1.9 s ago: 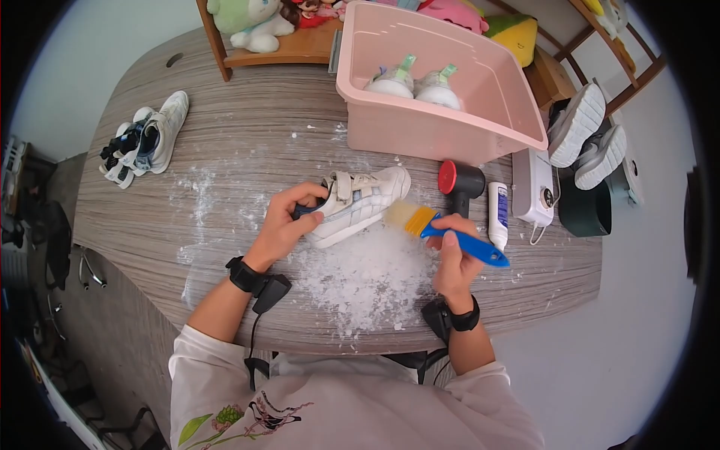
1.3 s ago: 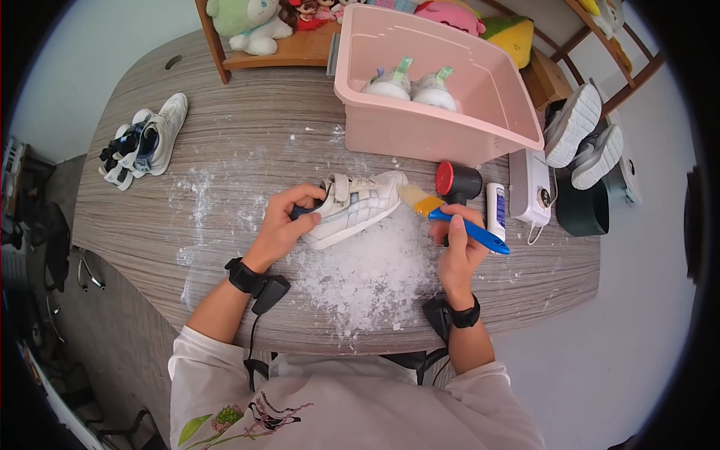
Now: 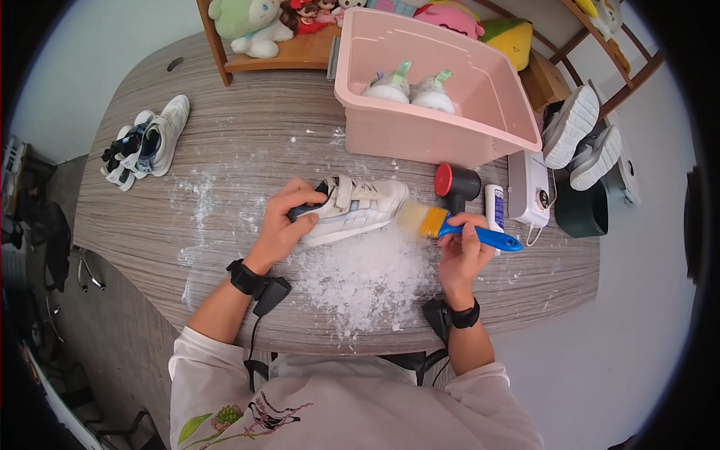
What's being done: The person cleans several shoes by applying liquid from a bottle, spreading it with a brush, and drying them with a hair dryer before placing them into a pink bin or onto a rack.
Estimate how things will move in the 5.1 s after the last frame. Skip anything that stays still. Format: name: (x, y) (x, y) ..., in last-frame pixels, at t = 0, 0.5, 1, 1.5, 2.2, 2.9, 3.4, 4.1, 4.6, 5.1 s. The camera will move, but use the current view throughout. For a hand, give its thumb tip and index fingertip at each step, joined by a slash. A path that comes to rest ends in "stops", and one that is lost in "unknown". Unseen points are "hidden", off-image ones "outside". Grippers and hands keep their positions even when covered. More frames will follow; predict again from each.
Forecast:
white velcro sneaker with navy lining: (352, 209) (349, 210) (348, 214) (350, 215) (349, 218) (353, 221) (351, 225) (340, 230) (336, 230) (334, 229)
blue-handled paintbrush: (456, 227) (461, 217) (453, 228) (456, 234) (452, 234) (443, 222) (433, 221) (419, 239) (421, 233) (419, 243)
left hand: (314, 218)/(323, 201) (311, 224)/(320, 207) (310, 222)/(322, 212) (310, 226)/(320, 217) (308, 222)/(315, 220) (318, 212)/(322, 208) (334, 230)/(331, 208) (317, 227)/(317, 214) (314, 225)/(313, 214) (309, 223)/(312, 211)
right hand: (469, 222)/(455, 217) (475, 210)/(458, 212) (471, 212)/(453, 219) (469, 212)/(452, 222) (463, 210)/(447, 221) (450, 212)/(437, 218) (437, 211)/(423, 218) (417, 233)/(405, 234) (423, 233)/(409, 228) (429, 229)/(410, 235)

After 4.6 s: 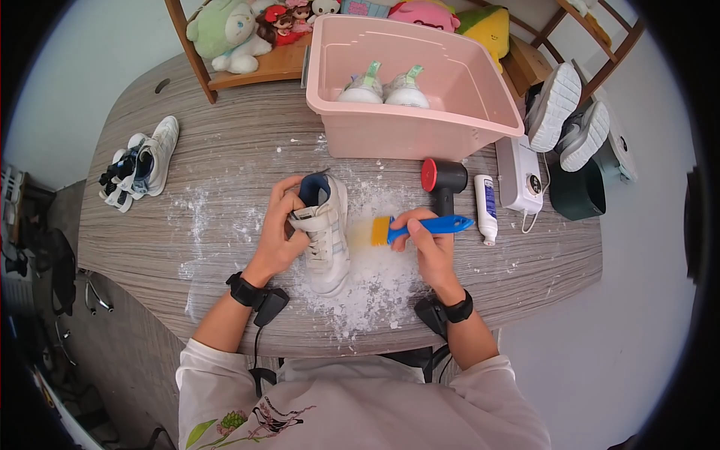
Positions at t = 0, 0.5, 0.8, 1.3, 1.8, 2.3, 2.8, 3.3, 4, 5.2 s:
white velcro sneaker with navy lining: (324, 233) (322, 233) (322, 232) (322, 233) (321, 233) (322, 233) (322, 234) (323, 241) (326, 247) (334, 213)
blue-handled paintbrush: (406, 229) (404, 239) (404, 237) (395, 251) (400, 225) (406, 234) (410, 233) (427, 232) (440, 213) (492, 242)
right hand: (408, 229)/(394, 225) (413, 224)/(396, 232) (412, 226)/(396, 234) (399, 243)/(383, 253) (398, 222)/(388, 216) (400, 232)/(391, 223) (418, 219)/(395, 232) (447, 208)/(413, 226) (462, 192)/(429, 207) (478, 260)/(481, 240)

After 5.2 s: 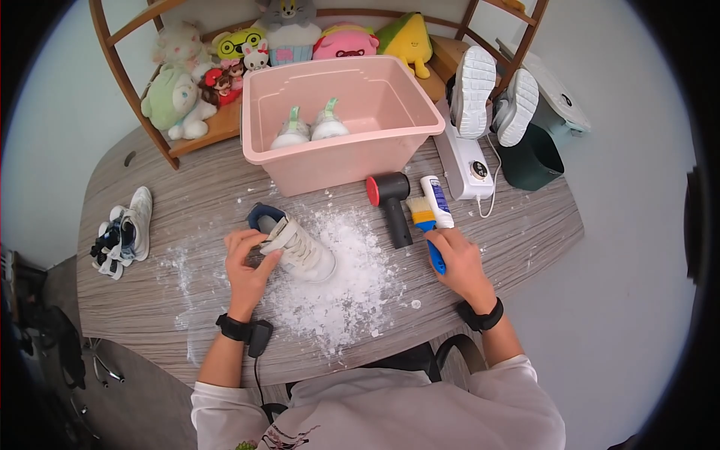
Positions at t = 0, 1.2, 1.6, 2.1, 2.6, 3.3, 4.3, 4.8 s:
white velcro sneaker with navy lining: (292, 244) (292, 244) (291, 248) (291, 247) (303, 255) (299, 248) (300, 242) (298, 240)
white bottle with blue label: (436, 201) (437, 201) (439, 190) (419, 189) (385, 202) (384, 204) (373, 232) (356, 255)
left hand: (279, 254)/(269, 240) (267, 262)/(264, 246) (282, 275)/(270, 260) (281, 275)/(264, 229) (284, 278)/(275, 243) (284, 267)/(268, 248) (279, 262)/(270, 267) (281, 262)/(270, 264)
right hand: (436, 254)/(431, 235) (444, 218)/(451, 202) (442, 209)/(451, 187) (402, 196)/(411, 172) (377, 208)/(381, 201) (374, 210)/(378, 206) (355, 238)/(370, 216) (341, 258)/(353, 239)

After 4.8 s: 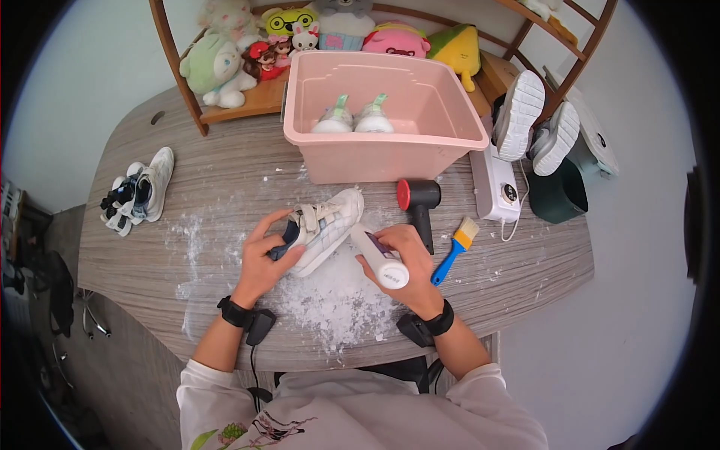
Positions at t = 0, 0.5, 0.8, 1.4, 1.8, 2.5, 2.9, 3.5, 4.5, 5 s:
white velcro sneaker with navy lining: (322, 231) (323, 230) (323, 230) (323, 230) (321, 230) (315, 234) (313, 239) (317, 291) (307, 280) (310, 301)
white bottle with blue label: (379, 256) (350, 286) (333, 305) (339, 299) (351, 285) (409, 220) (408, 223) (386, 235) (372, 260) (386, 246)
left hand: (301, 250)/(288, 250) (301, 250)/(284, 257) (304, 250)/(295, 244) (304, 250)/(294, 248) (303, 248)/(291, 247) (293, 247)/(281, 217) (275, 231)/(268, 214) (295, 259)/(307, 231) (286, 243)/(292, 227) (296, 261)/(313, 244)
right hand: (365, 256)/(381, 240) (335, 291)/(350, 270) (327, 309)/(332, 289) (337, 304)/(338, 280) (340, 289)/(347, 268) (396, 222)/(405, 210) (393, 224)/(398, 219) (372, 244)/(382, 224) (357, 271)/(361, 255) (372, 254)/(377, 240)

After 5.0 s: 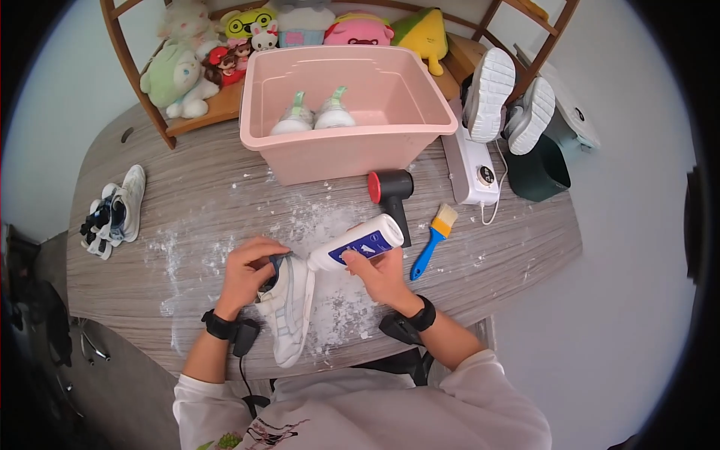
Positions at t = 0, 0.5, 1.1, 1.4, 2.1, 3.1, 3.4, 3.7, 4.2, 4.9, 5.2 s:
white velcro sneaker with navy lining: (288, 306) (284, 316) (285, 272) (290, 265) (346, 276) stops
white bottle with blue label: (357, 244) (348, 233) (395, 208) (459, 199) (428, 197) (425, 193) stops
gray running shoe with white sole: (488, 94) (488, 94) (488, 94) (488, 94) (488, 94) (488, 94) (488, 92) (488, 89) (503, 72) (400, 83) (373, 57)
gray running shoe with white sole: (530, 116) (530, 116) (530, 116) (530, 116) (530, 116) (532, 114) (525, 110) (532, 104) (539, 78) (453, 66) (418, 46)
left hand: (270, 267)/(285, 249) (273, 275)/(289, 261) (248, 245)/(245, 230) (245, 257)/(243, 239) (323, 306)/(313, 287) (487, 107)/(464, 81) (497, 91)/(476, 63) (501, 86)/(489, 70) (513, 66)/(501, 49) (393, 69)/(391, 48) (341, 90)/(339, 75)
right hand: (342, 253)/(347, 239) (344, 233)/(341, 240) (399, 215)/(392, 203) (460, 203)/(458, 194) (425, 190)/(450, 186) (535, 136)/(557, 140) (519, 136)/(537, 140) (529, 131)/(545, 133) (553, 135)/(566, 109) (531, 107)/(490, 78) (520, 53)/(469, 32)

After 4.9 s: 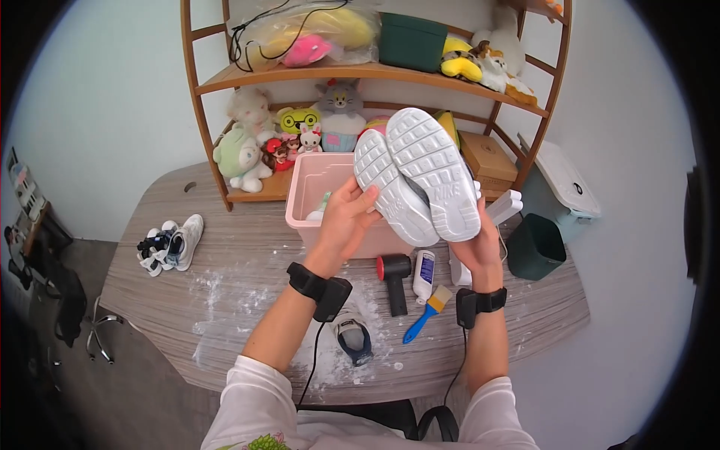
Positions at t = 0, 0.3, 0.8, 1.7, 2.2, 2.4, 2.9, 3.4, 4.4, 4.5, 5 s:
white velcro sneaker with navy lining: (351, 334) (351, 334) (351, 334) (351, 334) (351, 334) (345, 322) (377, 311) (486, 232) (473, 172) (471, 170) (479, 164)
gray running shoe with white sole: (388, 191) (370, 175) (334, 168) (318, 191) stops
gray running shoe with white sole: (433, 173) (401, 163) (352, 171) (347, 188) stops
white velcro sneaker with navy lining: (187, 242) (187, 242) (187, 242) (187, 242) (187, 242) (187, 242) (194, 245) (278, 287) (312, 296) stops
left hand: (376, 185)/(381, 168) (350, 196)/(352, 184) (357, 244)/(349, 215) (350, 240)/(348, 214) (305, 243)/(302, 222) (230, 240)/(221, 224) (199, 263)/(197, 255) (270, 315)/(270, 301) (287, 304)/(288, 299) stops
right hand: (483, 198)/(452, 181) (455, 163)/(427, 153) (318, 152)/(342, 157) (313, 168)/(336, 171) (355, 313)/(370, 294) (350, 344)/(362, 316) (384, 323)/(378, 303) (492, 247)/(505, 230) (463, 186)/(485, 166) (459, 189)/(481, 169) (465, 188)/(481, 168)

